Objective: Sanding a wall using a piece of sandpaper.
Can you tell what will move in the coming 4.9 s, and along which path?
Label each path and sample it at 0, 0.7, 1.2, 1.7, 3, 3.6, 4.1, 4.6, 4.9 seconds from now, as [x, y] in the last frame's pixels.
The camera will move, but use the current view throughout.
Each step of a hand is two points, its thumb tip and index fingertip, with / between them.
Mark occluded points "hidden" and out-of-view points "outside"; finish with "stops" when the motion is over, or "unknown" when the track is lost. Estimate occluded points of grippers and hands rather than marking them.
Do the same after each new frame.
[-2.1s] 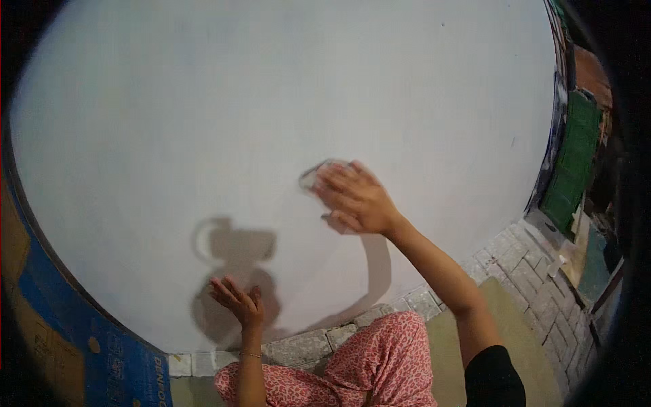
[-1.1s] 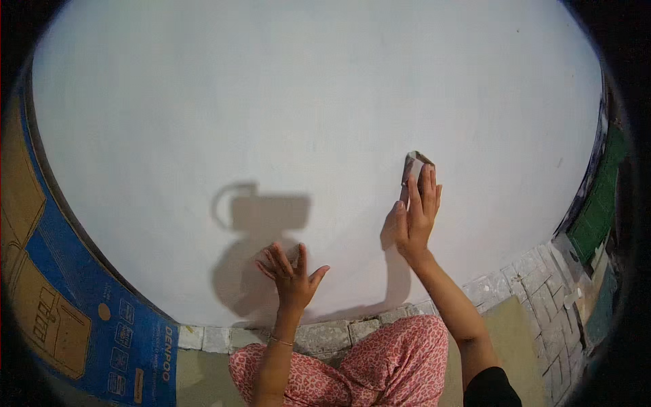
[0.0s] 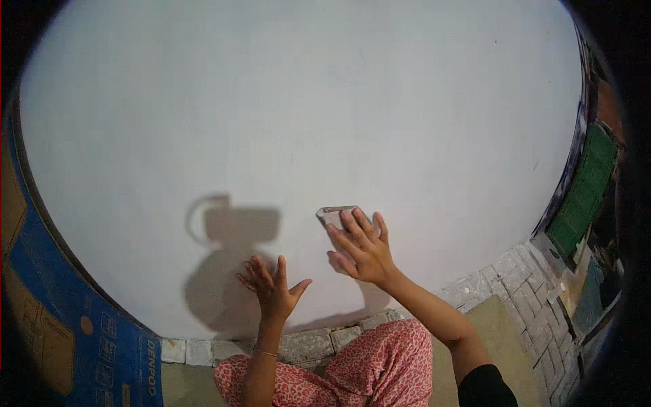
folded piece of sandpaper: [341, 217] [360, 215] [404, 146] [364, 211] [432, 243] [402, 268] [393, 272] [389, 275] [404, 258]
right hand: [346, 240]/[351, 209] [366, 241]/[362, 215] [371, 197]/[379, 163] [360, 241]/[362, 213] [411, 263]/[445, 246] [414, 294]/[413, 264] [393, 299]/[402, 270] [390, 304]/[397, 273] [402, 283]/[407, 258]

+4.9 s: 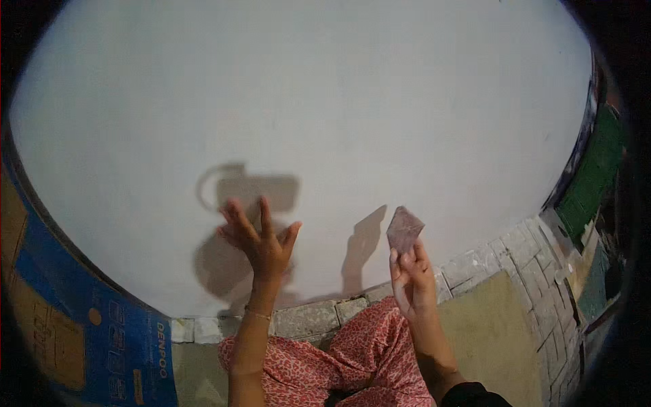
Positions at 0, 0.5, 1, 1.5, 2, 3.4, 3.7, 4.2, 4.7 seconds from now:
folded piece of sandpaper: [404, 230] [356, 151] [373, 180] [307, 271] [311, 281] [160, 131] [192, 130] [241, 134] [294, 135]
left hand: [297, 224]/[260, 198] [295, 148]/[264, 112] [247, 245]/[218, 232] [314, 283]/[277, 261] [296, 283]/[296, 276] [176, 154]/[167, 134] [205, 149]/[208, 125] [260, 162]/[260, 130] [310, 173]/[313, 130]
right hand: [402, 257]/[407, 230] [353, 193]/[355, 156] [387, 199]/[376, 189] [329, 286]/[319, 282] [336, 296]/[337, 283] [363, 294]/[355, 286] [362, 295]/[355, 288] [360, 295]/[353, 288] [356, 296]/[350, 292]

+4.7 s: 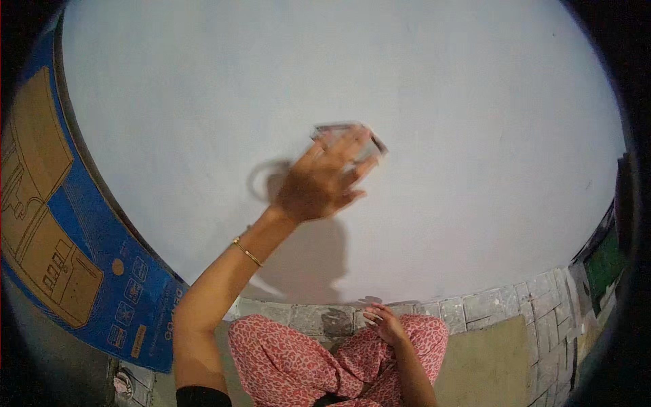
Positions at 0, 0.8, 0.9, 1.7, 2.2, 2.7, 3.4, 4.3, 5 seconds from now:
folded piece of sandpaper: [350, 141] [333, 121] [263, 80] [255, 175] [249, 161] [371, 281] [379, 280] [425, 130] [399, 80]
left hand: [359, 180]/[368, 140] [356, 169]/[361, 129] [315, 124]/[300, 82] [275, 205]/[270, 172] [257, 168]/[250, 155] [358, 273]/[350, 255] [365, 274]/[359, 255] unknown
right hand: [377, 309]/[372, 303] [376, 310]/[370, 304] [375, 310]/[369, 304] [377, 311]/[373, 306] [369, 305]/[368, 294] [384, 292]/[385, 287] [387, 282]/[383, 267] [423, 163]/[425, 124] [404, 136]/[392, 88]

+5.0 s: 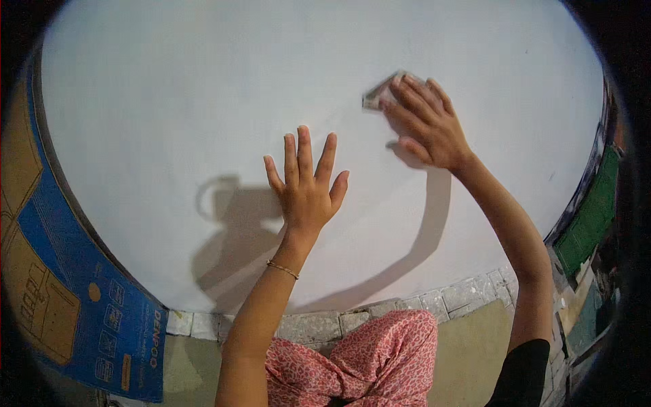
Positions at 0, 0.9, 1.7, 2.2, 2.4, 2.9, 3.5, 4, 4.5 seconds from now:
folded piece of sandpaper: [393, 92] [396, 158] [427, 163] [432, 170] [449, 155] [418, 73] [402, 83] [427, 145] [456, 167]
left hand: [343, 173]/[332, 137] [309, 251]/[278, 219] [326, 210]/[311, 181] [325, 209]/[306, 178] [333, 181]/[316, 144] [343, 125]/[330, 83] [343, 129]/[314, 87] [339, 128]/[315, 86] [339, 145]/[320, 108]
right hand: [395, 142]/[385, 98] [376, 201]/[376, 170] [397, 197]/[408, 169] [428, 193]/[444, 167] [418, 185]/[430, 158] [379, 116]/[391, 79] [397, 123]/[406, 86] [415, 177]/[425, 149] [427, 195]/[441, 170]

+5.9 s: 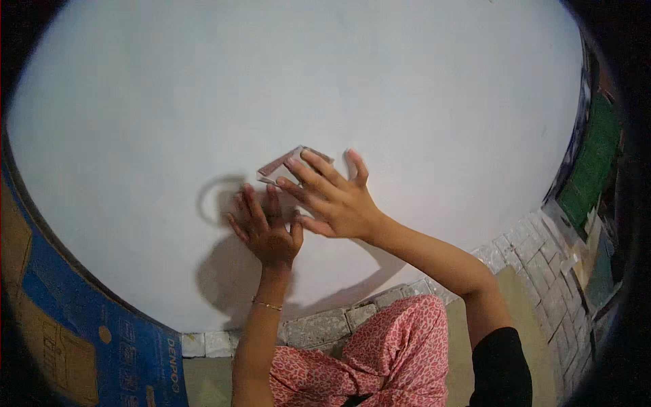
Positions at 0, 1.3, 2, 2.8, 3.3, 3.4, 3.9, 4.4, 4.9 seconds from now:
folded piece of sandpaper: [293, 167] [454, 138] [380, 99] [425, 11] [404, 86] [440, 88] [413, 148] [356, 190] [404, 187]
left hand: [292, 212]/[269, 184] [319, 140]/[300, 100] [324, 144]/[302, 103] [330, 144]/[311, 103] [327, 145]/[311, 104] [326, 146]/[312, 105] [328, 148]/[314, 109] [325, 149]/[312, 109] [326, 182]/[312, 148]
right hand: [304, 205]/[291, 171] [420, 173]/[432, 144] [358, 154]/[365, 111] [390, 48]/[403, 16] [393, 127]/[400, 88] [410, 129]/[426, 95] [400, 184]/[411, 151] [356, 219]/[356, 190] [367, 224]/[380, 194]

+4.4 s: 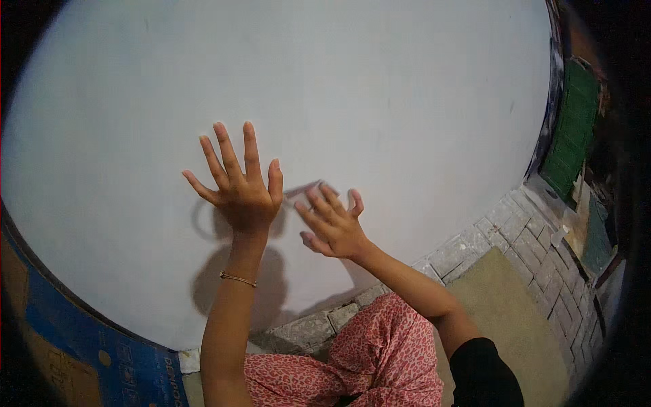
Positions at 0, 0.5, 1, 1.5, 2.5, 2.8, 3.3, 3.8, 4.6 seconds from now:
folded piece of sandpaper: [309, 195] [360, 186] [333, 207] [306, 236] [314, 237] [314, 234] [226, 150] outside [229, 2]
left hand: [267, 162]/[245, 126] [276, 193]/[256, 162] [282, 272]/[256, 254] [294, 273]/[256, 256] unknown
right hand: [314, 224]/[309, 196] [327, 227]/[335, 197] [320, 238]/[324, 211] [304, 262]/[305, 236] [317, 261]/[317, 234] [313, 261]/[313, 233] [249, 191]/[225, 161] outside [264, 34]/[241, 6]

